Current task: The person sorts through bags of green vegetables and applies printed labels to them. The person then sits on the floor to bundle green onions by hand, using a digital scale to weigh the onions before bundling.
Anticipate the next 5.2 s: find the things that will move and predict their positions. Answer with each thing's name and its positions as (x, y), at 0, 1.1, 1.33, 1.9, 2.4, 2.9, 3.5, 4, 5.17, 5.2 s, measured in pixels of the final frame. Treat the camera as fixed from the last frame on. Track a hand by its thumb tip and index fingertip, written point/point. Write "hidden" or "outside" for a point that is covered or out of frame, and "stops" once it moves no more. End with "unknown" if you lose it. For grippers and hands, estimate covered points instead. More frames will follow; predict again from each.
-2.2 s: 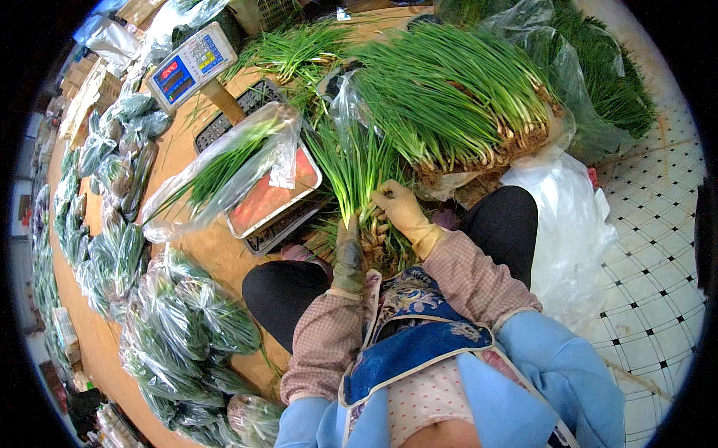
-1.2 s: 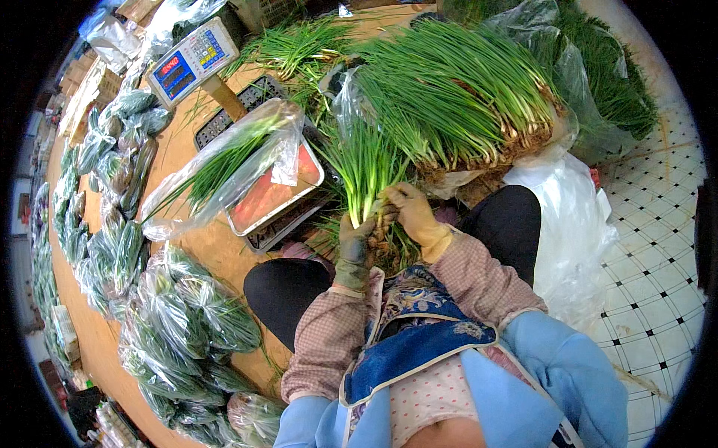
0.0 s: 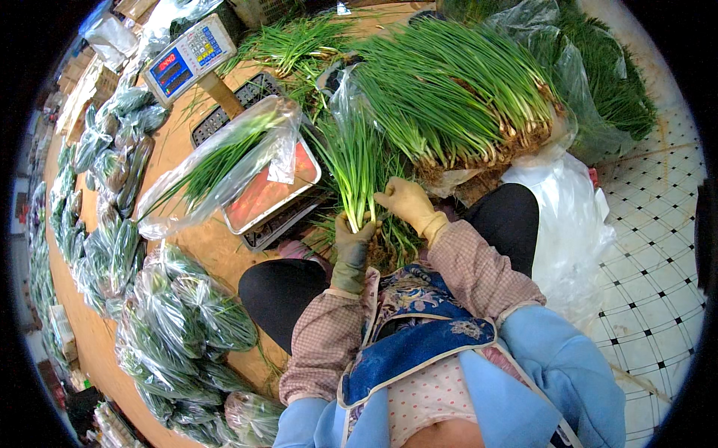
bunch of green onions: (357, 179) (358, 172) (358, 177) (370, 173) (366, 174) (362, 172) (375, 163) (393, 156) (213, 253) (217, 247)
left hand: (372, 221)/(357, 210) (369, 212)/(366, 208) (374, 217)/(365, 210) (370, 215)/(358, 206) (383, 223)/(383, 215) (377, 220)/(375, 211) (376, 235)/(365, 201) (399, 232)/(389, 204) (169, 215)/(172, 210) (167, 215)/(169, 210)
right hand: (378, 195)/(392, 197) (380, 180)/(383, 186) (410, 161)/(413, 169) (375, 204)/(368, 203) (384, 188)/(389, 187) (384, 182)/(382, 186) (378, 200)/(373, 201) (394, 197)/(387, 192) (221, 187)/(203, 192) (225, 172)/(209, 177)

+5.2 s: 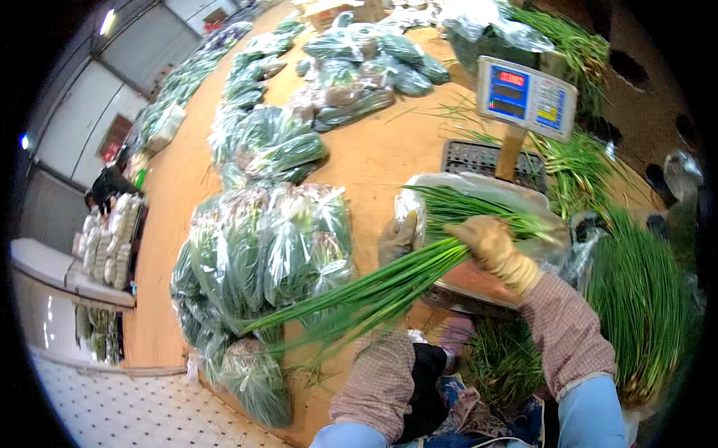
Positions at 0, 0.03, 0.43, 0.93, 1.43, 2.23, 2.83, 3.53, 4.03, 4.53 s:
bunch of green onions: (398, 280) (404, 276) (462, 233) (492, 223) stops
bunch of green onions: hidden hidden hidden (586, 330) (581, 320) (579, 347) (587, 375) (574, 366) (561, 348) (565, 348)
clear plastic bag: (477, 213) (470, 213) (455, 226) (480, 233) stops
left hand: (406, 223)/(406, 217) (407, 223)/(406, 216) (391, 219)/(381, 211) (525, 270)/(532, 251) (535, 380)/(549, 369) (559, 379)/(558, 372) (561, 402)/(562, 397) (549, 386)/(546, 387) (534, 367)/(542, 375) (536, 365)/(544, 376)
right hand: (467, 245)/(450, 232) (478, 233)/(462, 223) (528, 231)/(527, 213) (581, 365)/(588, 360) (569, 345)/(575, 347) (558, 392)/(555, 385) (571, 397)/(574, 394) (555, 389)/(546, 385) (558, 368)/(551, 367) (551, 362)/(549, 364)

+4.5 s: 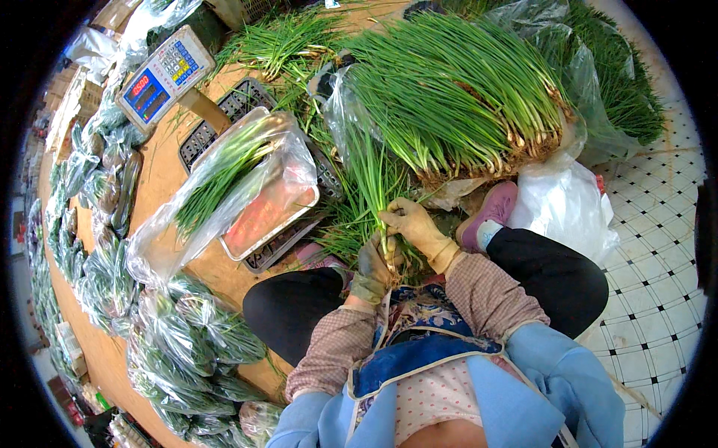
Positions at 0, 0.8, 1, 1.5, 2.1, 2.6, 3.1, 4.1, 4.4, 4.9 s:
bunch of green onions: (375, 193) (371, 192) (367, 196) (358, 195) (373, 200) (371, 207) (375, 207) (361, 192) (359, 193) (384, 200)
left hand: (376, 227)/(395, 228) (407, 237)/(414, 232) (404, 229)/(410, 223) (393, 222)/(399, 217) (394, 224)/(403, 223) (394, 225)/(399, 224) (398, 228)/(402, 234) (390, 225)/(392, 219) (385, 222)/(389, 215) (407, 229)/(416, 226)
right hand: (384, 213)/(389, 214) (423, 180)/(433, 174) (428, 173)/(430, 169) (418, 184)/(422, 181) (416, 226)/(414, 221) (412, 209)/(407, 211) (413, 203)/(413, 207) (398, 181)/(394, 187) (412, 179)/(406, 183) (412, 242)/(409, 235)

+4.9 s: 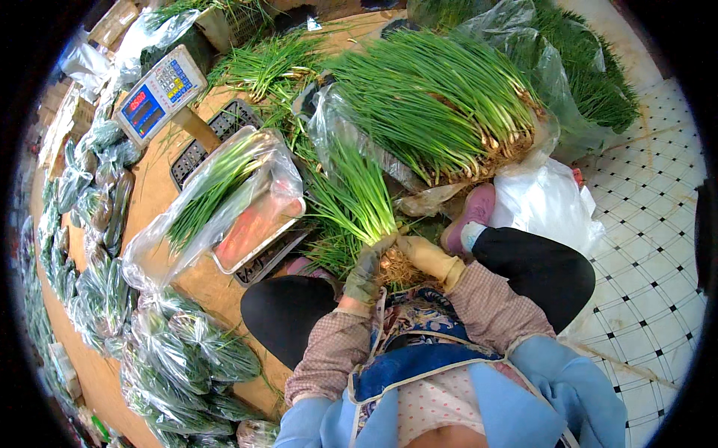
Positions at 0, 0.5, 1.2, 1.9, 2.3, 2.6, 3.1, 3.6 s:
bunch of green onions: (366, 207) (374, 213) (372, 224) (367, 230) (387, 229) (379, 226) (371, 231) (373, 229)
left hand: (389, 234)/(398, 231) (394, 249)/(397, 246) (389, 260)/(394, 257) (389, 264)/(386, 259) (398, 269)/(402, 264) (398, 263)/(398, 256) (388, 264)/(395, 257) (384, 262)/(396, 258)
right hand: (395, 247)/(393, 242) (400, 231)/(405, 232) (403, 226)/(402, 230) (402, 232)/(401, 236) (405, 243)/(389, 237) (398, 235)/(392, 231) (408, 242)/(410, 250) (408, 224)/(405, 231)

